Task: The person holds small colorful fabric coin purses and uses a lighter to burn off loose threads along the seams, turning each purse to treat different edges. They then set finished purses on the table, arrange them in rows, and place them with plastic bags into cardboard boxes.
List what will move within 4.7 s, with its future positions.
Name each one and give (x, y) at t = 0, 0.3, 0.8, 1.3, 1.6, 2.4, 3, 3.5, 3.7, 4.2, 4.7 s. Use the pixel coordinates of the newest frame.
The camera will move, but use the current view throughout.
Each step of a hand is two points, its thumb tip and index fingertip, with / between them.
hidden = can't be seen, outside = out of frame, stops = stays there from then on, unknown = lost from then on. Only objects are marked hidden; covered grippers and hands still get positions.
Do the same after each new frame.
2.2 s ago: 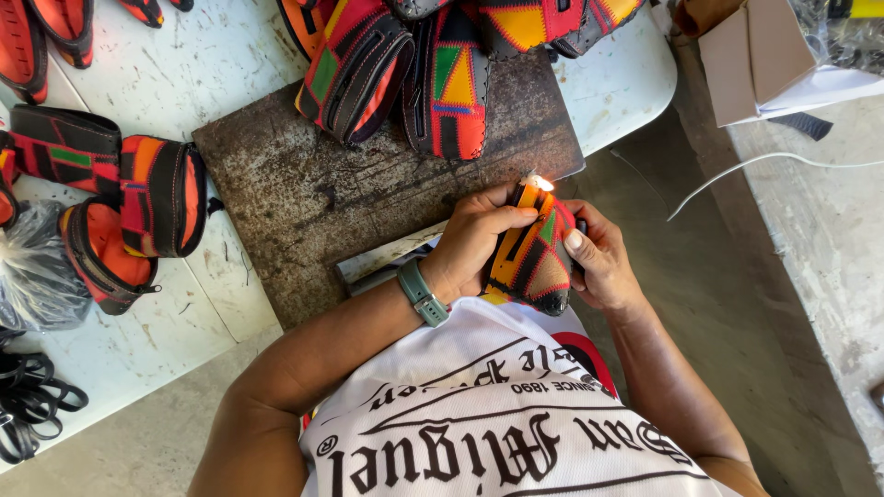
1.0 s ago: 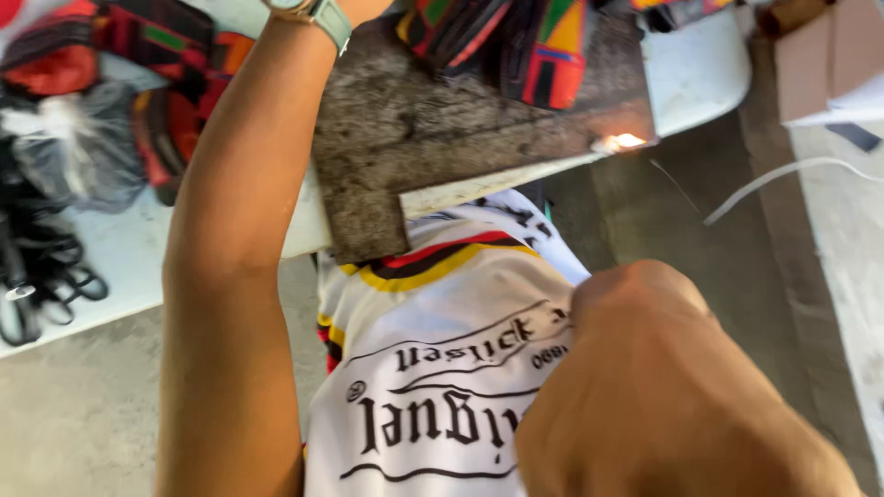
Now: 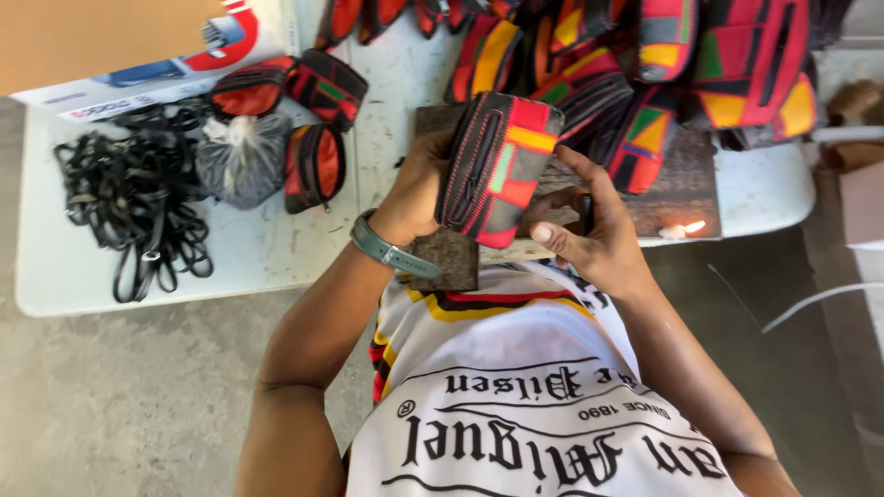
patchwork purse with yellow corner: (500, 168) (561, 185) (556, 190) (560, 189) (557, 183) (543, 168) (416, 43) (419, 77) stops
dark patchwork purse with green stripe: (327, 88) (327, 88) (327, 88) (327, 88) (327, 88) (327, 88) (327, 88) (328, 81) (328, 58) (513, 141) (522, 153)
small black lighter: (586, 213) (593, 216) (600, 212) (600, 210) (605, 210) (618, 209) (583, 227) (585, 229) (592, 227) (597, 187) (600, 187)
left hand: (477, 160)/(494, 140) (523, 174)/(536, 153) (512, 186)/(510, 141) (517, 195)/(516, 169) (527, 184)/(533, 184) (526, 190)/(534, 178) (438, 92)/(434, 101) (355, 122)/(351, 69) (327, 82)/(316, 39) (442, 143)/(451, 97) (459, 160)/(453, 101)
right hand: (537, 232)/(564, 161) (546, 226)/(562, 182) (561, 222)/(565, 182) (557, 224)/(569, 181) (604, 191)/(628, 139) (565, 224)/(583, 165) (543, 237)/(551, 197) (547, 240)/(556, 203) (550, 236)/(560, 197) (549, 191)/(571, 142) (563, 192)/(586, 126)

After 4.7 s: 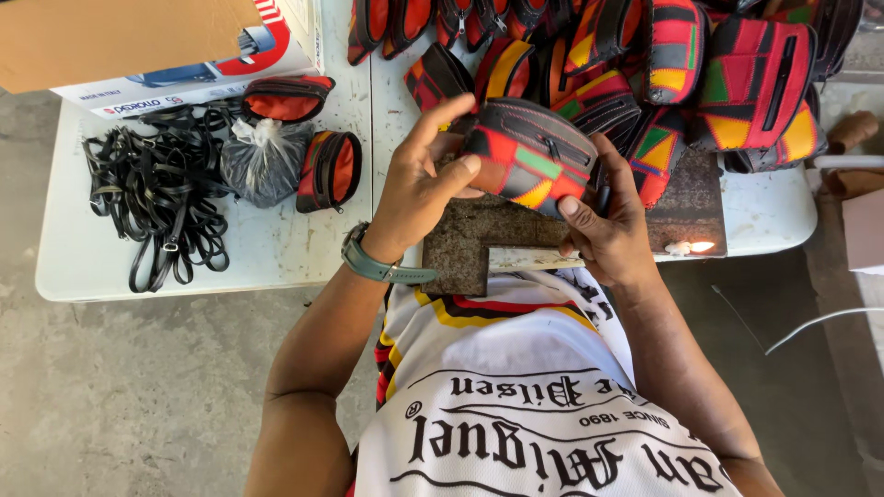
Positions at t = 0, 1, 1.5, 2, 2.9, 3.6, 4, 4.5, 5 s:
dark patchwork purse with green stripe: (532, 157) (541, 169) (407, 65) (396, 92) stops
red patchwork purse with green patch: (287, 98) (287, 98) (287, 98) (309, 89) (527, 150) (539, 164) (539, 172) (554, 196) (560, 246)
small black lighter: (602, 197) (601, 211) (600, 218) (591, 233) (580, 189) hidden hidden hidden hidden
left hand: (473, 162)/(470, 107) (496, 203)/(495, 168) (401, 118)/(394, 102) (297, 93)/(299, 78) (492, 130)/(501, 113) (526, 164)/(513, 142) (483, 139)/(507, 133) (495, 189)/(504, 179) (548, 217)/(561, 219)
right hand: (568, 199)/(592, 140) (614, 172)/(594, 142) (623, 172)/(577, 155) (597, 187)/(564, 177) (547, 189)/(551, 156) (612, 178)/(559, 179) (583, 194)/(572, 178) (583, 212)/(587, 174) (586, 228)/(575, 191)

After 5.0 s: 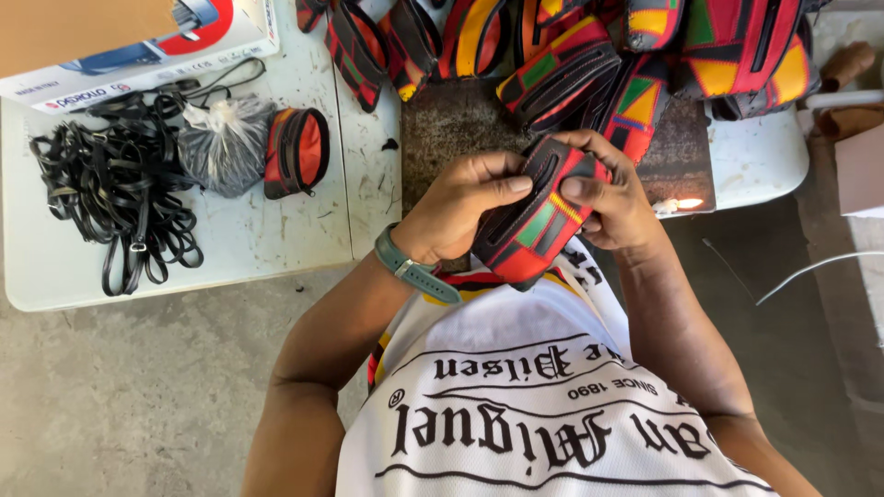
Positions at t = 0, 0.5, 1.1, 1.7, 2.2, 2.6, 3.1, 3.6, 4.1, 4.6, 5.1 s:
red patchwork purse with green patch: (539, 211) (540, 220) (525, 226) (596, 297) (638, 297) (640, 294) (641, 301) (647, 288) (645, 286) (586, 293) (559, 268)
left hand: (527, 181)/(541, 182) (513, 167)/(541, 157) (501, 179)/(522, 172) (603, 241)/(610, 247) (646, 256)/(659, 257) (648, 255)/(662, 256) (648, 273)/(663, 274) (655, 257)/(666, 261) (652, 253)/(663, 256) (611, 242)/(617, 256) (562, 227)/(584, 215)
right hand: (568, 189)/(555, 151) (552, 192)/(552, 153) (529, 209)/(537, 165) (633, 259)/(611, 250) (676, 271)/(646, 251) (678, 272)/(650, 252) (673, 278)/(648, 261) (669, 268)/(633, 256) (668, 262)/(635, 249) (633, 264)/(621, 251) (590, 244)/(599, 218)

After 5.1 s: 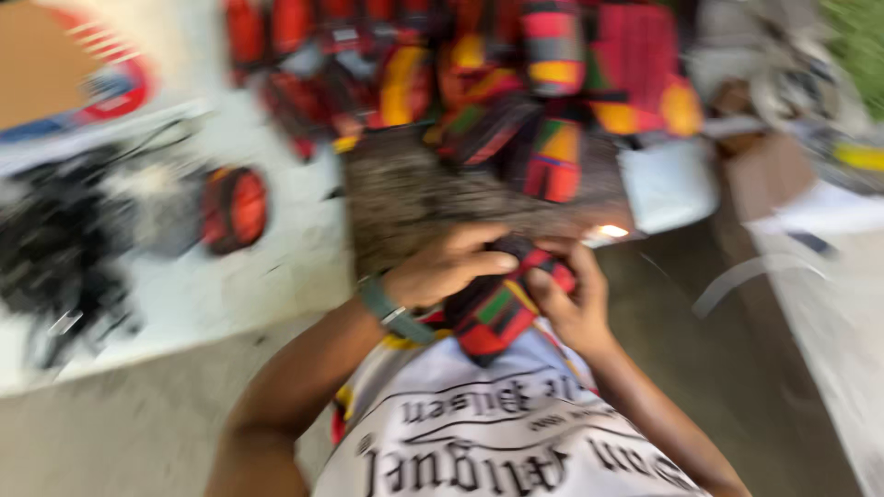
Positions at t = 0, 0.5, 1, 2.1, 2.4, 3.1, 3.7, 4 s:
red patchwork purse with green patch: (503, 301) (389, 258) (375, 59) stops
patchwork purse with orange and yellow patches: (233, 208) (233, 208) (260, 196) (348, 162) (365, 166) (437, 184) (445, 221) (471, 256)
small black lighter: hidden hidden hidden (427, 129) (451, 166) (504, 165) (501, 179) (534, 221)
left hand: (501, 262)/(521, 248) (362, 238)/(363, 226) (240, 178)/(232, 181) (318, 141)/(280, 87) (313, 151)/(277, 123) (419, 198)/(417, 174) (410, 169)/(430, 169) (442, 226)/(459, 220)
right hand: (530, 274)/(536, 248) (416, 246)/(425, 217) (427, 71)/(444, 33) (399, 128)/(393, 129) (412, 194)/(409, 152) (451, 199)/(458, 143) (453, 200)/(460, 158) (488, 234)/(495, 198)

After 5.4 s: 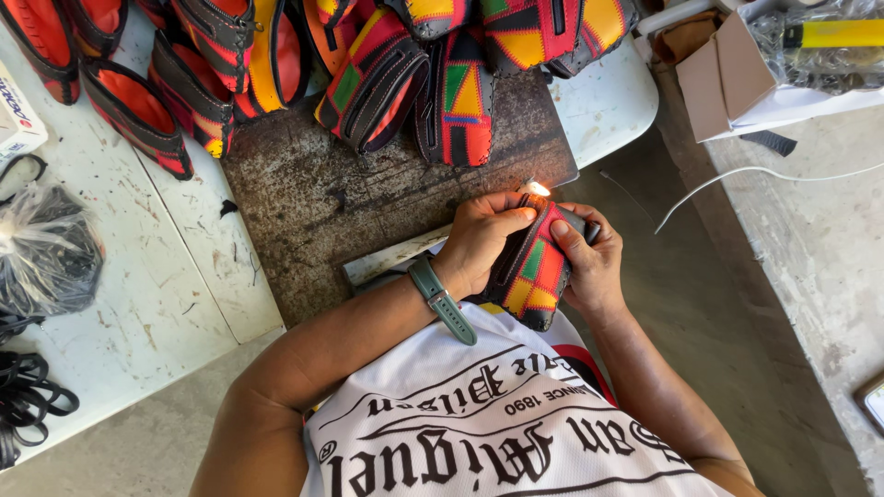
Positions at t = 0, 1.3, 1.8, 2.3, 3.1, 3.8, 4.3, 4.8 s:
patchwork purse with orange and yellow patches: (533, 262) (532, 260) (505, 281) (444, 231) (398, 175) (331, 101) (319, 102) (327, 100)
small black lighter: (591, 232) (587, 220) (573, 257) (514, 193) (465, 119) (451, 117) (444, 124) (430, 116)
left hand: (530, 212)/(540, 208) (517, 211)/(527, 207) (501, 216)/(510, 227) (411, 209)/(436, 217) (331, 141)/(382, 134) (366, 195)/(362, 158) (298, 150)/(291, 99) (321, 147)/(324, 108)
right hand: (561, 223)/(558, 211) (552, 217)/(550, 203) (528, 252)/(541, 229) (474, 195)/(477, 164) (418, 123)/(420, 82) (409, 131)/(402, 79) (398, 139)/(395, 86) (404, 114)/(388, 94)

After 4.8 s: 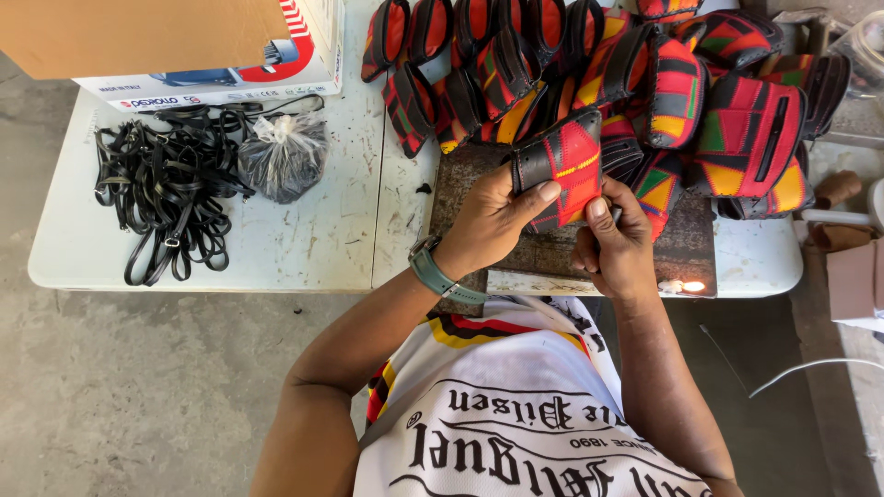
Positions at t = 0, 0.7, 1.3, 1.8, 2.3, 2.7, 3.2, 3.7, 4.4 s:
patchwork purse with orange and yellow patches: (559, 168) (567, 289) (613, 361) (618, 359) (618, 357) (618, 359) (628, 364) (621, 364) (614, 371)
small black lighter: (615, 214) (636, 281) (685, 356) (686, 353) (687, 350) (683, 353) (689, 372) (691, 355) (686, 360)
left hand: (555, 192)/(567, 171) (583, 268)/(560, 247) (638, 325)/(634, 311) (644, 320)/(637, 311) (644, 317)/(637, 308) (642, 318)/(637, 308) (633, 339)/(665, 329) (647, 325)/(634, 304) (636, 332)/(642, 313)
right hand: (598, 203)/(589, 186) (593, 270)/(604, 260) (647, 331)/(655, 329) (652, 329)/(659, 332) (651, 326)/(660, 328) (647, 328)/(658, 332) (644, 351)/(666, 348) (653, 334)/(663, 334) (643, 342)/(658, 340)

